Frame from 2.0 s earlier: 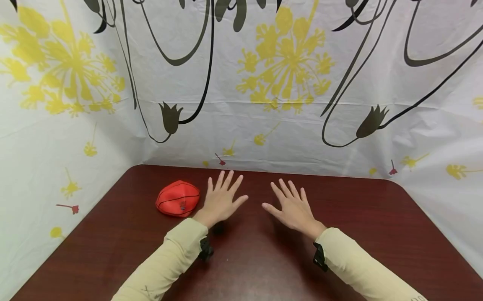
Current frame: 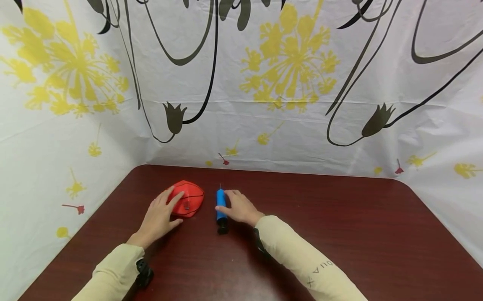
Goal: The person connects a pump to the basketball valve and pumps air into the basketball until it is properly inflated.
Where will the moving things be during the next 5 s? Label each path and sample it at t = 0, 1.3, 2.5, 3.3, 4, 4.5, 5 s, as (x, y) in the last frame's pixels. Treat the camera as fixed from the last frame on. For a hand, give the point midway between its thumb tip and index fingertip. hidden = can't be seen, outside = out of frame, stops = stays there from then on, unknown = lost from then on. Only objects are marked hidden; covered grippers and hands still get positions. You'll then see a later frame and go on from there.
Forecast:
blue hand pump with black plunger: (221, 208) (222, 208) (226, 211) (228, 212) (230, 212) (231, 212) (236, 213)
left hand: (186, 207) (193, 201) (195, 205) (192, 202) (191, 197) (190, 194) (198, 195)
right hand: (225, 199) (224, 198) (228, 200) (230, 202) (233, 203) (234, 204) (238, 204)

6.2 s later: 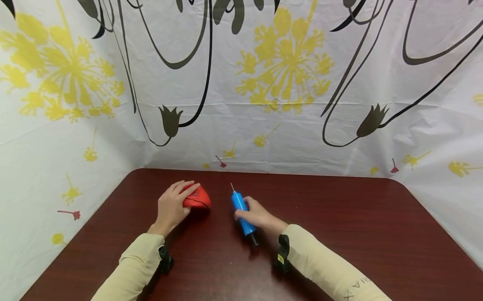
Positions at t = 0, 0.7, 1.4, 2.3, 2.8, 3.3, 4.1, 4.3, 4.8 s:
deflated red mini basketball: (195, 197) (206, 201) (218, 203) (231, 209) (232, 205) (233, 207) (233, 210) (232, 211) (231, 216)
blue hand pump with black plunger: (244, 216) (254, 216) (266, 225) (265, 228) (271, 239) (269, 243) stops
left hand: (197, 192) (207, 191) (225, 193) (241, 199) (242, 195) (242, 197) (241, 200) (239, 201) (238, 205)
right hand: (242, 208) (248, 209) (257, 219) (254, 221) (257, 232) (255, 237) stops

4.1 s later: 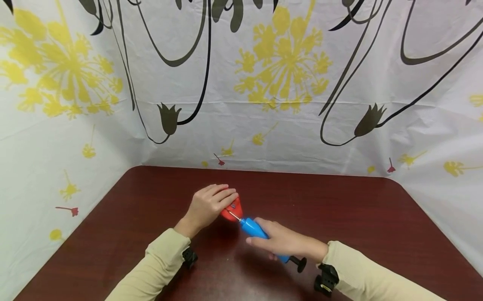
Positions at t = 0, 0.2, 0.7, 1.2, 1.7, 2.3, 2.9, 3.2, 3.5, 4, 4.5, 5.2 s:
deflated red mini basketball: (230, 207) (229, 209) (229, 213) (231, 214) (234, 216) (234, 212) (232, 211) (233, 211) (233, 212) (232, 221) (233, 223) (237, 219)
blue hand pump with black plunger: (266, 241) (267, 241) (269, 241) (270, 241) (272, 242) (274, 243) (273, 245) (273, 243) (274, 239) (280, 237) (280, 237) (277, 239)
left hand: (239, 197) (237, 199) (236, 203) (240, 206) (242, 207) (242, 203) (242, 201) (243, 201) (240, 203) (241, 211) (242, 210) (245, 209)
right hand: (252, 235) (253, 235) (254, 236) (255, 236) (257, 236) (258, 238) (258, 243) (258, 241) (259, 236) (267, 238) (264, 237) (259, 237)

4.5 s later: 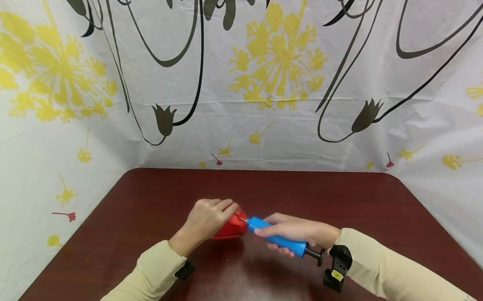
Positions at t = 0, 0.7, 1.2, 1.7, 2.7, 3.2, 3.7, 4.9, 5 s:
deflated red mini basketball: (231, 223) (234, 220) (236, 211) (238, 212) (237, 236) (240, 236) (243, 217) (246, 220) (248, 226)
blue hand pump with black plunger: (278, 237) (274, 239) (271, 234) (269, 233) (286, 238) (287, 238) (283, 235) (287, 236) (289, 235)
left hand: (240, 210) (242, 210) (244, 203) (247, 204) (253, 221) (255, 222) (255, 212) (261, 216) (262, 216)
right hand: (262, 237) (256, 237) (251, 229) (251, 228) (269, 237) (270, 238) (266, 233) (270, 236) (272, 237)

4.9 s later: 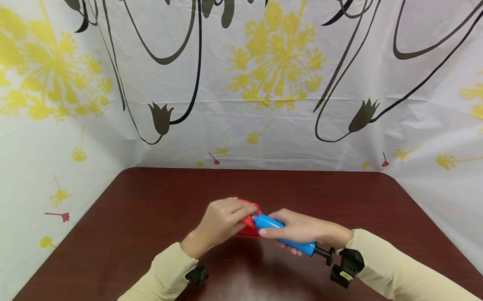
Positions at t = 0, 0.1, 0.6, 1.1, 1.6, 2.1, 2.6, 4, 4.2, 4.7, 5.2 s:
deflated red mini basketball: (244, 220) (247, 226) (241, 223) (233, 216) (228, 214) (214, 196) (206, 199) (186, 207) (186, 207) (197, 207) (212, 205)
blue hand pump with black plunger: (286, 236) (288, 235) (283, 232) (272, 219) (265, 212) (260, 204) (252, 209) (228, 212) (233, 219) (238, 214) (253, 215)
left hand: (260, 216) (261, 216) (253, 209) (244, 203) (238, 200) (255, 202) (261, 208) (235, 213) (238, 218) (243, 213) (257, 214)
right hand: (269, 236) (271, 236) (268, 235) (279, 226) (287, 225) (279, 217) (270, 220) (312, 240) (297, 239) (295, 236) (292, 229)

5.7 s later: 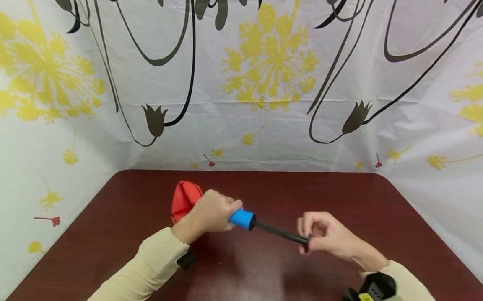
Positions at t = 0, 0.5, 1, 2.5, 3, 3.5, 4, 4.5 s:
deflated red mini basketball: (186, 203) (191, 210) (202, 206) (199, 204) (192, 200) (197, 203) (194, 207) (193, 208)
right hand: (311, 242) (298, 239) (276, 232) (275, 225) (312, 237) (289, 233) (283, 232) (304, 239)

